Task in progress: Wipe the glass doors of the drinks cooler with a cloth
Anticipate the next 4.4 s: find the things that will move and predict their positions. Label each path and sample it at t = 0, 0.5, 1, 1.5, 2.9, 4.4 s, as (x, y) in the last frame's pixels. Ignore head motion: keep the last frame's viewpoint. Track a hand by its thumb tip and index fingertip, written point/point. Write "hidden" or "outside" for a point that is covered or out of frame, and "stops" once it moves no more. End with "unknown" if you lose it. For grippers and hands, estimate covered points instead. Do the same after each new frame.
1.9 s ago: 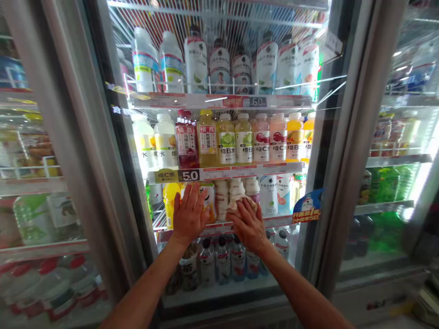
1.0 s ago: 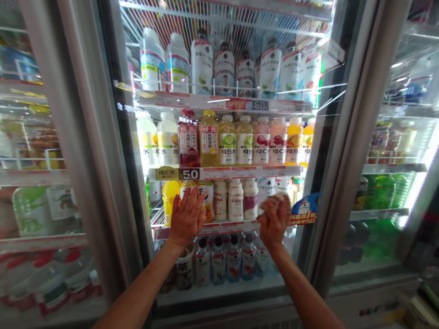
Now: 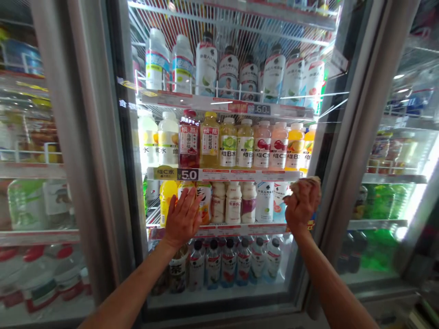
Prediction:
beige cleaning cloth: (306, 187) (281, 184) (259, 175) (234, 162) (319, 123) (221, 109)
left hand: (199, 212)/(202, 196) (192, 196)/(192, 178) (187, 175)/(177, 152) (186, 174)/(176, 152) (192, 151)/(185, 126) (180, 137)/(173, 113)
right hand: (292, 195)/(297, 181) (271, 194)/(267, 183) (254, 187)/(247, 177) (230, 175)/(220, 165) (305, 131)/(311, 114) (216, 131)/(205, 116)

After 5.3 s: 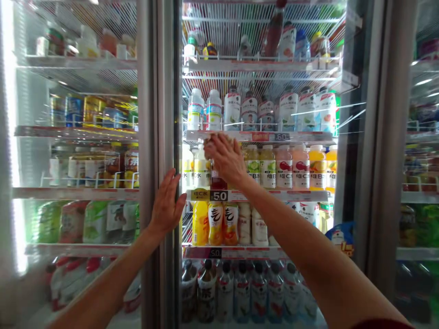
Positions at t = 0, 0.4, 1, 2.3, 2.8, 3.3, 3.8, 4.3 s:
beige cleaning cloth: (219, 144) (204, 231) (235, 225) (290, 216) (305, 209) (322, 202) (329, 200) (343, 206)
left hand: (184, 195)/(181, 174) (186, 215)/(182, 197) (205, 224)/(204, 207) (244, 222)/(247, 206) (250, 223)/(252, 206) stops
right hand: (215, 163)/(204, 151) (208, 246)/(196, 242) (233, 237)/(223, 232) (287, 224)/(283, 212) unknown

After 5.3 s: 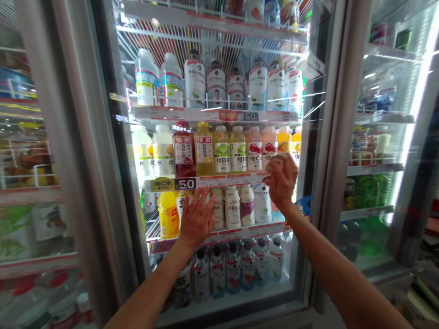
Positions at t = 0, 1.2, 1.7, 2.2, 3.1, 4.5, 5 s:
beige cleaning cloth: (281, 164) (303, 137) (307, 131) (222, 144) (156, 150) (211, 216) (207, 249)
left hand: (213, 212)/(216, 196) (191, 179)/(184, 157) (189, 179)/(183, 157) (232, 163)/(229, 141) (168, 162)/(170, 145) (208, 224)/(220, 217) (203, 256)/(215, 255)
right hand: (270, 177)/(268, 164) (297, 143)/(300, 129) (297, 138)/(299, 122) (234, 157)/(237, 129) (254, 155)/(255, 137) (254, 165)/(256, 148) (255, 169)/(257, 151)

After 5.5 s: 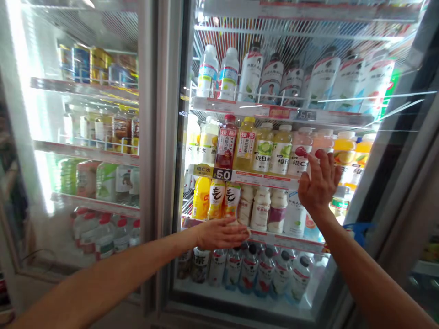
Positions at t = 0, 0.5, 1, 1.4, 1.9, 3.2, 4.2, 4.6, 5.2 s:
beige cleaning cloth: (237, 231) (251, 216) (271, 199) (280, 160) (316, 190) (260, 206) (193, 199) (208, 221) (196, 146)
left hand: (229, 238)/(242, 239) (247, 226)/(261, 226) (266, 213)/(283, 212) (279, 179)/(294, 169) (316, 208)/(336, 201) (254, 219)/(271, 218) (198, 211)/(204, 201) (206, 228)/(217, 222) (203, 163)/(206, 147)
right hand: (303, 174)/(309, 155) (301, 178)/(308, 157) (329, 193)/(337, 174) (350, 209)/(358, 190) (377, 236)/(387, 216) (310, 235)/(313, 217) unknown

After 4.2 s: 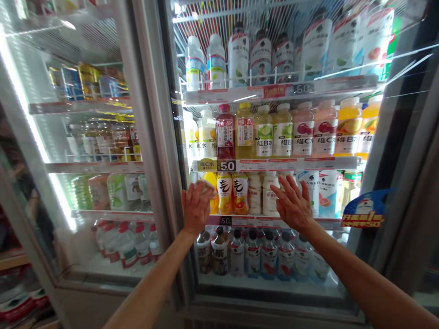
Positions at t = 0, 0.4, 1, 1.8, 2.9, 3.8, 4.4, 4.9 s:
beige cleaning cloth: (202, 193) (220, 212) (195, 139) (239, 156) (213, 100) (264, 109) (227, 85) (224, 89)
left hand: (209, 204)/(213, 192) (219, 219)/(229, 211) (205, 155)/(206, 139) (233, 169)/(249, 160) (223, 114)/(225, 96) (258, 122)/(271, 110) (232, 99)/(237, 81) (233, 105)/(238, 85)

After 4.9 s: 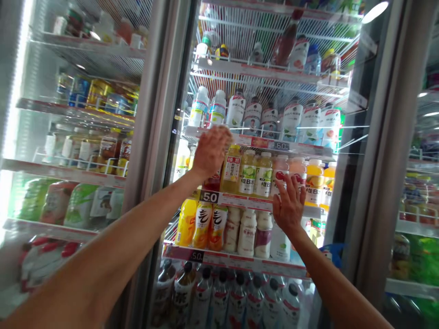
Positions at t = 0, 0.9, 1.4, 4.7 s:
beige cleaning cloth: (219, 137) (254, 179) (239, 159) (280, 182)
left hand: (224, 150)/(231, 136) (252, 193)/(266, 183) (226, 181)/(223, 157) (230, 209)/(226, 184)
right hand: (276, 196)/(277, 180) (279, 195)/(279, 179) (223, 167)/(230, 153) (265, 192)/(270, 176)

